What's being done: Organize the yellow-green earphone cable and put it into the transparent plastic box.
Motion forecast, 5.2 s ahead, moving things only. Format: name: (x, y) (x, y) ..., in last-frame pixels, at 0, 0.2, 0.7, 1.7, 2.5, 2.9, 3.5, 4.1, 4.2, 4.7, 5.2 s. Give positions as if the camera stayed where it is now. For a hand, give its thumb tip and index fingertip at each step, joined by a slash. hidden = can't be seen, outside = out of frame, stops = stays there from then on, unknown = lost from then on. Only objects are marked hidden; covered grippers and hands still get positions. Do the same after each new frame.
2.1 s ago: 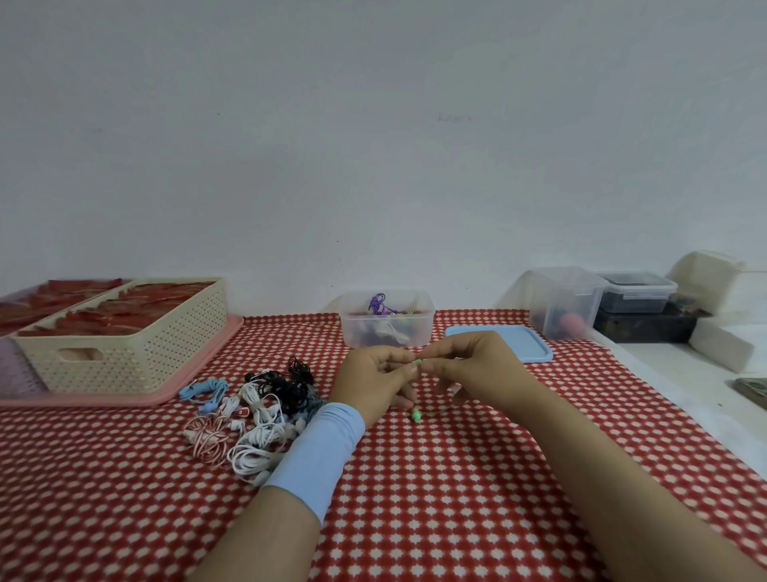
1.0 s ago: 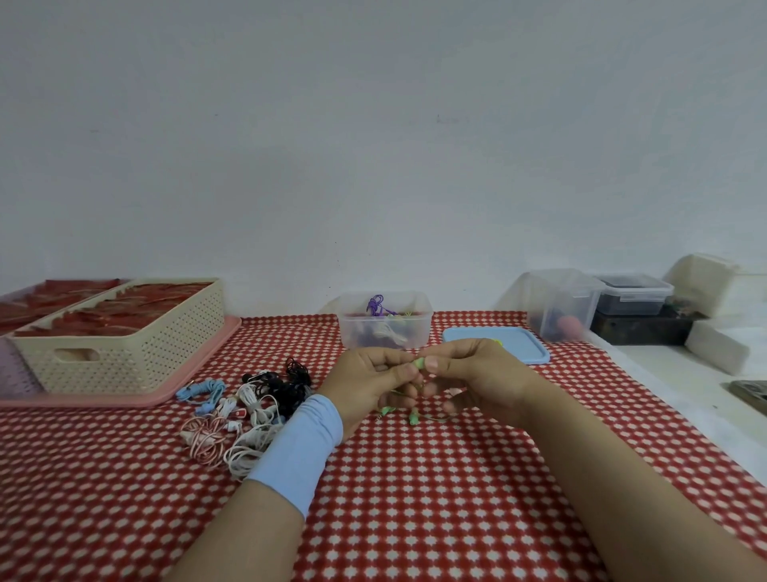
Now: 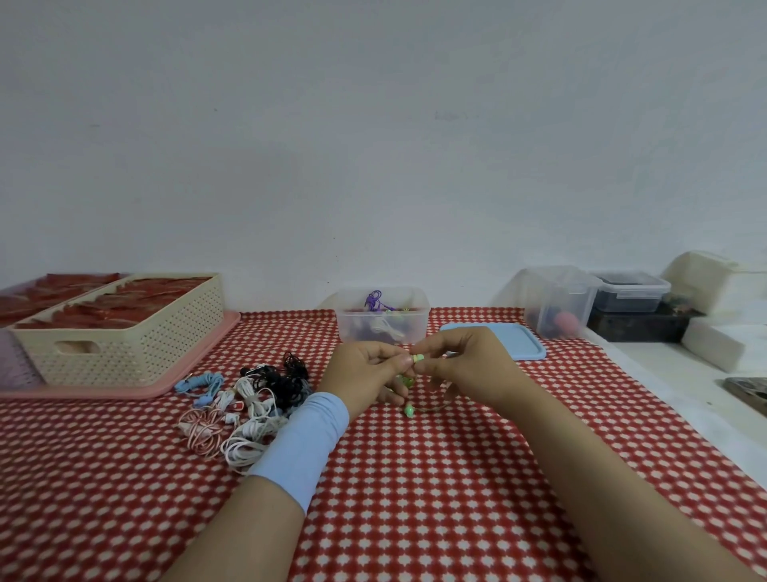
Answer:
left hand: (407, 359)/(412, 356) (407, 359)/(413, 358) (409, 364)/(415, 362) (411, 374)/(416, 373) (407, 347)/(420, 347) (411, 355)/(421, 349) (409, 349)/(420, 347) (407, 355)/(414, 353) (406, 355)/(414, 355) (412, 364)/(421, 369) (416, 363)/(427, 369)
right hand: (415, 364)/(410, 354) (413, 359)/(407, 349) (419, 364)/(409, 364) (440, 357)/(437, 356) (424, 353)/(409, 351) (423, 355)/(407, 354) (421, 349)/(414, 344) (422, 354)/(412, 353) (427, 357)/(413, 354) (421, 366)/(411, 370) (430, 366)/(415, 371)

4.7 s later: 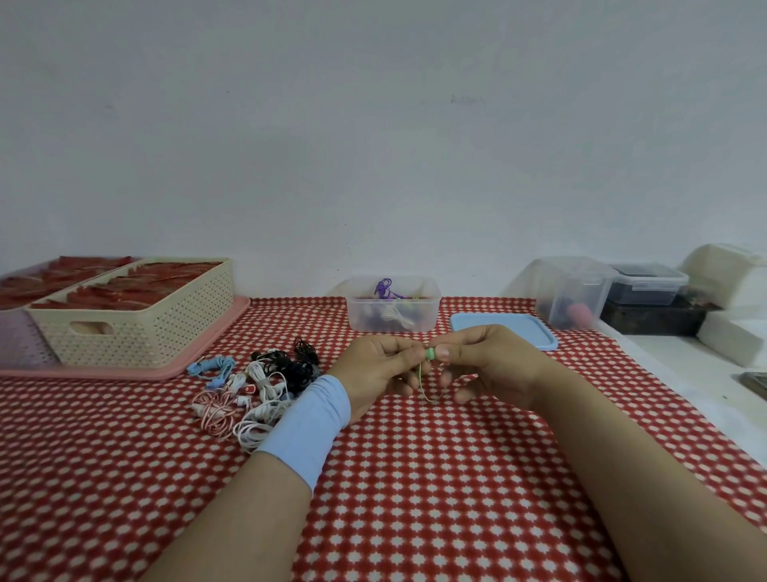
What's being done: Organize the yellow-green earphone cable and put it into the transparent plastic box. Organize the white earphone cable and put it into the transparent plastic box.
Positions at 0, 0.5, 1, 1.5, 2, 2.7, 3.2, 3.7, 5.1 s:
yellow-green earphone cable: (423, 377) (429, 375) (424, 367) (423, 371) (425, 372) (408, 374) (400, 377) (405, 272) (411, 306)
left hand: (424, 350)/(433, 356) (429, 350)/(440, 356) (421, 343)/(430, 343) (425, 354)/(428, 350) (426, 352)/(430, 348) (410, 336)/(411, 331) (381, 349)/(383, 348) (373, 269)/(379, 269) (264, 378)/(275, 366)
right hand: (434, 353)/(423, 357) (443, 352)/(428, 357) (438, 338)/(425, 335) (430, 359)/(424, 345) (438, 350)/(424, 349) (433, 329)/(426, 333) (403, 386)/(399, 366) (413, 276)/(413, 272) (302, 382)/(297, 375)

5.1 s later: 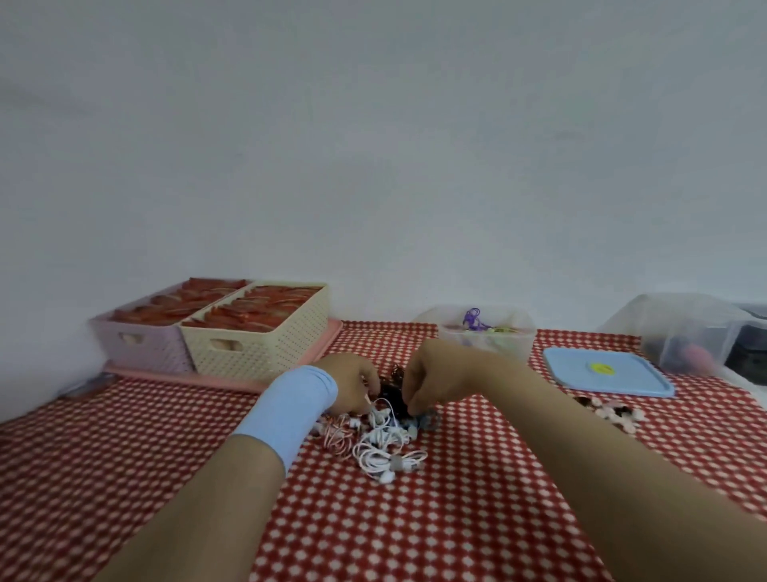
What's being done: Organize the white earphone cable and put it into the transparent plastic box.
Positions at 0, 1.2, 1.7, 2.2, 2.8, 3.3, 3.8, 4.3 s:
white earphone cable: (383, 454) (428, 369) (545, 410) (555, 408) (540, 404) (546, 407) (547, 413) (549, 417)
left hand: (373, 404)/(382, 393) (426, 373)/(425, 353) (531, 393)/(523, 388) (527, 414)/(534, 400) (507, 407)/(516, 397) (519, 387)/(529, 379) (521, 369)/(532, 374) (530, 386)/(541, 379)
right hand: (409, 411)/(404, 404) (436, 364)/(428, 362) (566, 395)/(555, 386) (570, 412)/(567, 405) (554, 394)/(545, 389) (543, 381)/(536, 375) (541, 384)/(522, 380) (540, 385)/(521, 383)

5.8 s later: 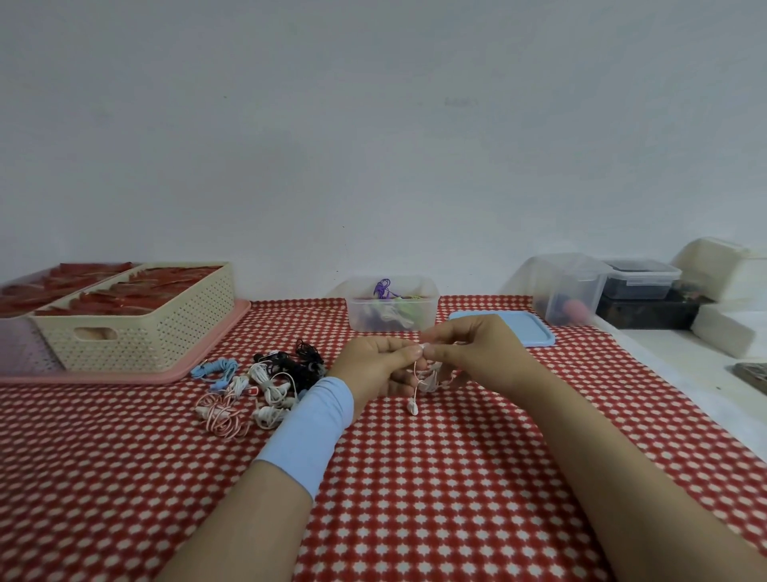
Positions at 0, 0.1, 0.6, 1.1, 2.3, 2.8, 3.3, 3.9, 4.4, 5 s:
translucent white ear tip: (423, 348) (422, 350) (430, 351) (423, 341) (430, 346) (397, 355) hidden hidden hidden hidden
translucent white ear tip: hidden hidden hidden hidden (496, 357) (458, 334) (428, 339) (424, 333) (423, 341) (419, 346)
left hand: (419, 351)/(425, 352) (420, 352)/(425, 356) (424, 358)/(433, 356) (417, 348)/(419, 344) (429, 350)/(431, 339) (398, 354)/(401, 347) (401, 401)/(405, 395) (413, 341)/(421, 338) (417, 344)/(428, 339) (414, 350)/(422, 347)
right hand: (425, 350)/(420, 340) (426, 352)/(422, 342) (430, 347)/(420, 348) (444, 321)/(439, 329) (506, 351)/(492, 352) (463, 333)/(456, 329) (433, 341)/(428, 344) (429, 333)/(414, 332) (428, 340)/(410, 341) (422, 345)/(413, 344)

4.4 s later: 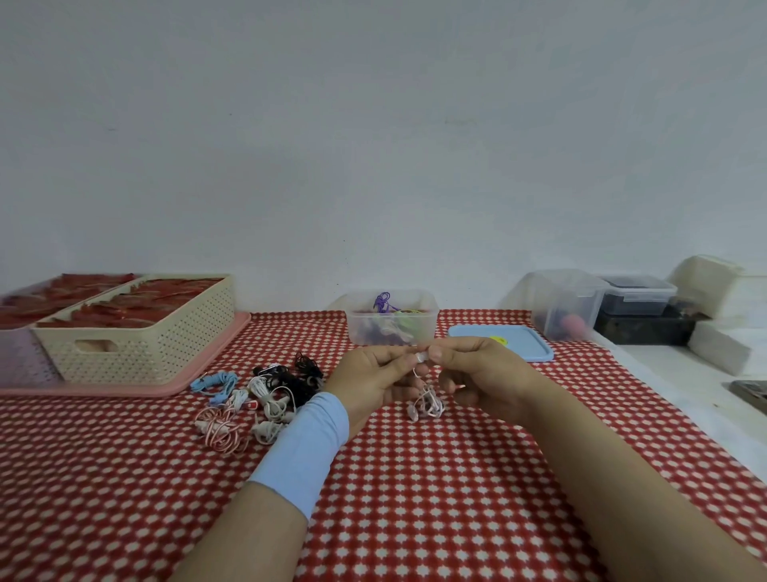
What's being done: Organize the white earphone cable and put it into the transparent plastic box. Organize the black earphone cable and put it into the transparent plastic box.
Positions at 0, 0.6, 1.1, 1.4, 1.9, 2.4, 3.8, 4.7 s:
white earphone cable: (427, 401) (422, 403) (421, 402) (419, 401) (423, 404) (408, 397) (385, 306) (393, 304)
translucent white ear tip: (423, 356) (419, 361) (420, 363) (424, 359) (426, 365) (394, 343) hidden hidden
left hand: (417, 360)/(428, 355) (414, 365)/(422, 362) (414, 365)/(421, 363) (418, 360)/(425, 358) (418, 367)/(430, 361) (394, 345)/(394, 329) (371, 300)/(372, 285) (276, 355)/(283, 334)
right hand: (428, 355)/(411, 356) (422, 360)/(413, 359) (423, 364)/(420, 358) (430, 351)/(420, 353) (430, 362)/(413, 364) (415, 419)/(403, 377) (399, 293)/(394, 283) (298, 366)/(307, 367)

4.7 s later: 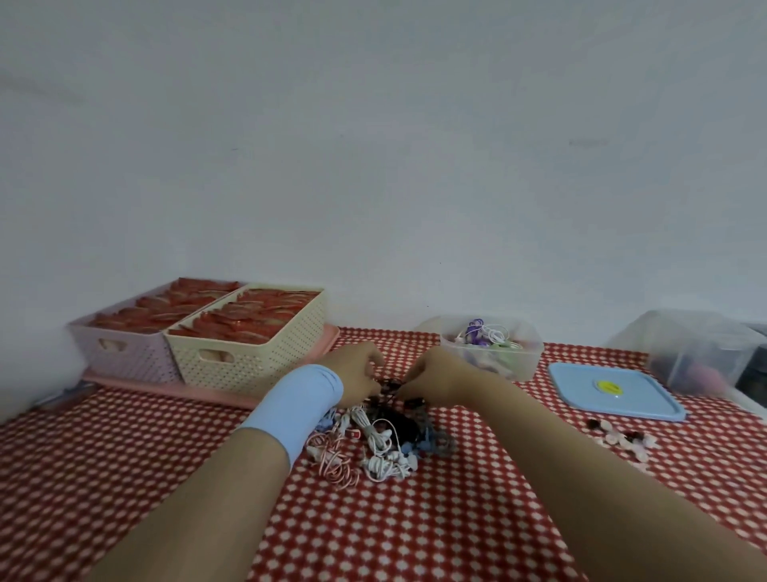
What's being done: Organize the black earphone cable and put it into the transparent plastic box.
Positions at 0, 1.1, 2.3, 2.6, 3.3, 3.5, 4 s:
black earphone cable: (395, 394) (470, 336) (488, 426) (498, 441) (495, 435) (501, 436) (504, 438)
black ear tip: (512, 406) (512, 406) hidden hidden (533, 393) (531, 389) (530, 388)
left hand: (380, 384)/(384, 361) (444, 393)/(447, 380) (485, 394)/(508, 396) (504, 448)/(529, 448) (510, 400)/(525, 382) (504, 388)/(518, 380) (507, 388)/(517, 377)
right hand: (399, 396)/(407, 398) (489, 326)/(475, 316) (509, 412)/(502, 404) (516, 394)/(507, 393) (537, 394)/(523, 391) stops

